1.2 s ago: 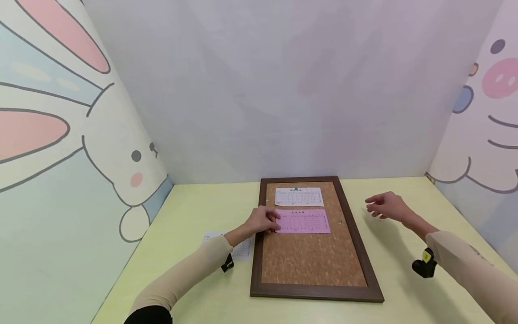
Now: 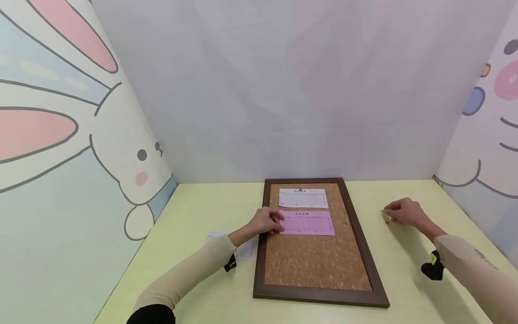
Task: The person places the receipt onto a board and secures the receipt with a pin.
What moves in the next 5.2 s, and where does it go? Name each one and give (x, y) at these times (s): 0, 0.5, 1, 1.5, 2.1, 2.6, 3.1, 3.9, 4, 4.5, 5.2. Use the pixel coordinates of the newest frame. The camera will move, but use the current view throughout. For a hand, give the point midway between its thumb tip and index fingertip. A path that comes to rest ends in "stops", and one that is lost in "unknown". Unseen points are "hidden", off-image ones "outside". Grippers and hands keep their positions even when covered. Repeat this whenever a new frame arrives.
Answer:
white pushpin: (382, 212) (380, 210) (382, 211) (369, 211) (376, 214) (370, 212) (374, 216) (370, 217) (370, 216) (365, 217) (349, 208)
right hand: (391, 212) (386, 213) (390, 214) (375, 213) (383, 215) (377, 214) (380, 218) (374, 218) (374, 218) (369, 219) (353, 209)

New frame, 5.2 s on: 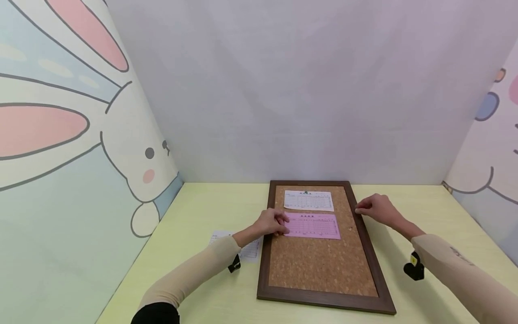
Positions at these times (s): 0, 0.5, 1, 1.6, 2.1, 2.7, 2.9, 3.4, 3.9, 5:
white pushpin: (355, 212) (339, 208) (325, 207) (311, 211) (305, 214) stops
right hand: (359, 213) (343, 209) (328, 209) (314, 212) (309, 215) stops

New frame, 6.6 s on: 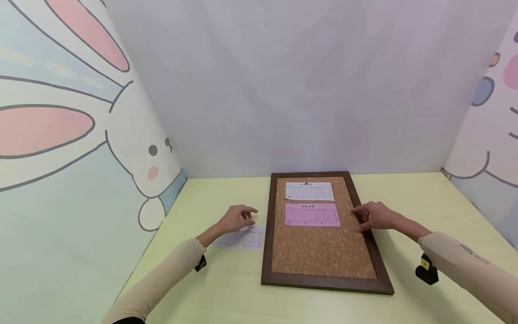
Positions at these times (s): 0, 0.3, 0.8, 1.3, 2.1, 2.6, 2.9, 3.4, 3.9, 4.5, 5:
white paper receipt: (238, 238) (238, 238) (238, 238) (238, 238) (239, 235) (238, 235) (238, 236) (233, 223) (239, 211) (260, 208) (278, 206)
left hand: (255, 220) (248, 222) (239, 221) (221, 232) (223, 233) (221, 234) (218, 229) (210, 222) (216, 214) (236, 211) (254, 207)
right hand: (359, 223) (361, 221) (363, 222) (363, 222) (364, 222) (363, 223) (364, 223) (364, 223) (363, 223) (361, 217) (331, 205)

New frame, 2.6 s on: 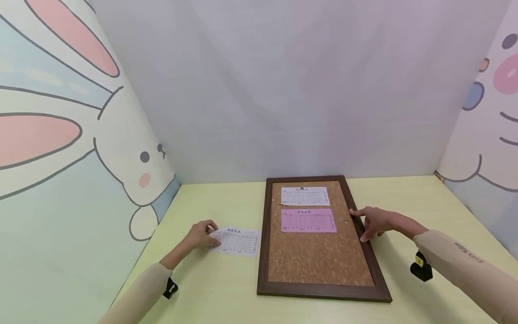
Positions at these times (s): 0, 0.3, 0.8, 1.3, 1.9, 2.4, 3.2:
white paper receipt: (234, 242) (233, 243) (228, 230) (234, 218) (256, 214) (274, 212) (292, 220)
left hand: (216, 241) (212, 237) (204, 229) (211, 222) (231, 217) (249, 213) (268, 218)
right hand: (360, 228) (361, 227) (360, 228) (360, 228) (358, 222) (328, 211) (317, 217)

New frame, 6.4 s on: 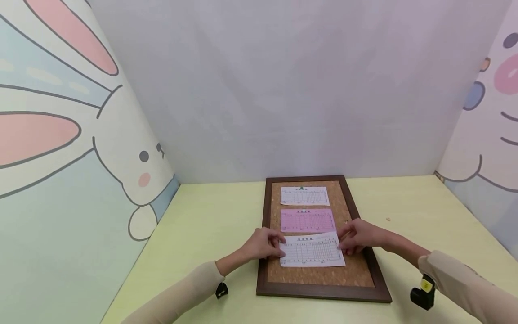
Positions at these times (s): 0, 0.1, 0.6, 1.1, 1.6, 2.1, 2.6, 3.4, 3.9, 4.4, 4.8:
orange pushpin: (388, 219) (388, 219) (388, 219) (388, 219) (387, 220) (386, 220) (379, 223) (380, 222) (377, 223) stops
right hand: (339, 249) (343, 246) (373, 227) (405, 220) (393, 225) (395, 224) (386, 225) (386, 226) (383, 225) (388, 216) (380, 227)

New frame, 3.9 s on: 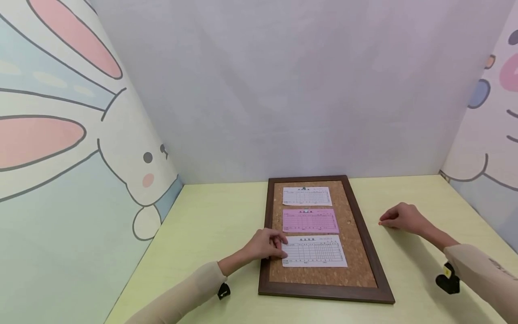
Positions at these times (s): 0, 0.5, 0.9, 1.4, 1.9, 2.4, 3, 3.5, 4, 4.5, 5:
orange pushpin: (380, 223) (379, 223) (378, 225) (377, 224) (374, 226) (373, 225) (373, 224) (371, 218) (350, 220) (333, 228) (322, 234)
right hand: (386, 225) (391, 216) (383, 227) (382, 227) (379, 230) (380, 230) (380, 231) (375, 223) (355, 223) (337, 233) (324, 237)

